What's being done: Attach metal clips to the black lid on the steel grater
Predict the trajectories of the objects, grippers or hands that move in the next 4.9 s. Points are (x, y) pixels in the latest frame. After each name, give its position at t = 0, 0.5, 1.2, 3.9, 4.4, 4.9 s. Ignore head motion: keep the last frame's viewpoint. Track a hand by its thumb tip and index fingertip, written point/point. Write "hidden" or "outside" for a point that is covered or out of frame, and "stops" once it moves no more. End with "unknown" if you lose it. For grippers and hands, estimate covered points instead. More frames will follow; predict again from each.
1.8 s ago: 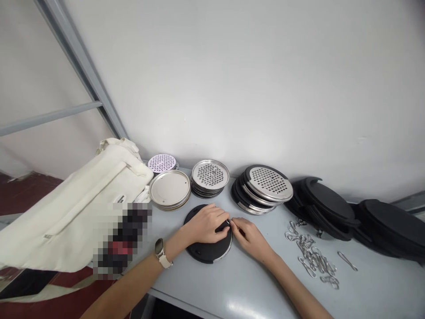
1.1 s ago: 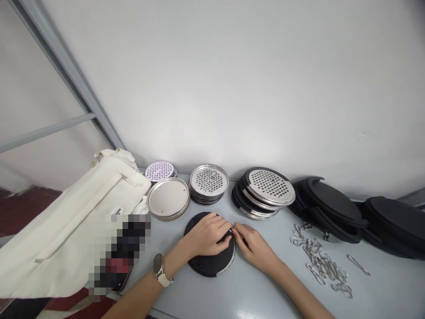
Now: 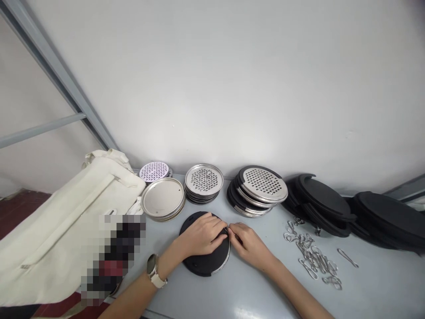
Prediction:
right hand: (228, 230)/(234, 242) (229, 230)/(235, 241) (228, 228)/(229, 231) (228, 229)/(225, 228) stops

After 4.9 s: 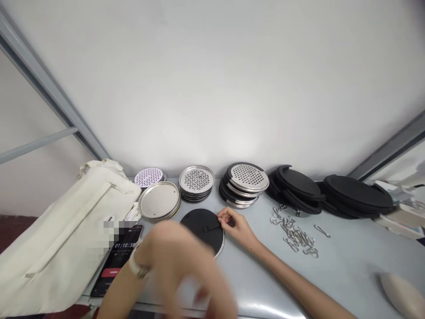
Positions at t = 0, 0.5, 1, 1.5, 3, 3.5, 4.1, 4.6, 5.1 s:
left hand: (219, 232)/(220, 224) (233, 202)/(224, 209) (224, 206)/(220, 211) stops

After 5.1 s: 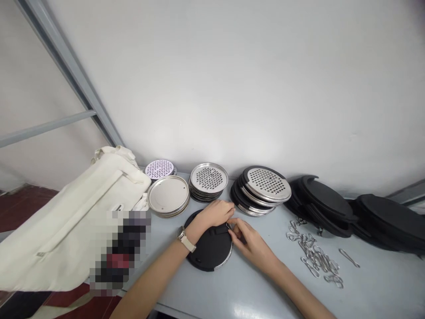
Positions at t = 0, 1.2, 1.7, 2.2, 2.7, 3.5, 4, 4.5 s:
right hand: (231, 232)/(226, 226) (232, 230)/(229, 227) (231, 230)/(236, 234) (232, 229)/(232, 231) (233, 228)/(231, 230) (233, 226)/(227, 227) stops

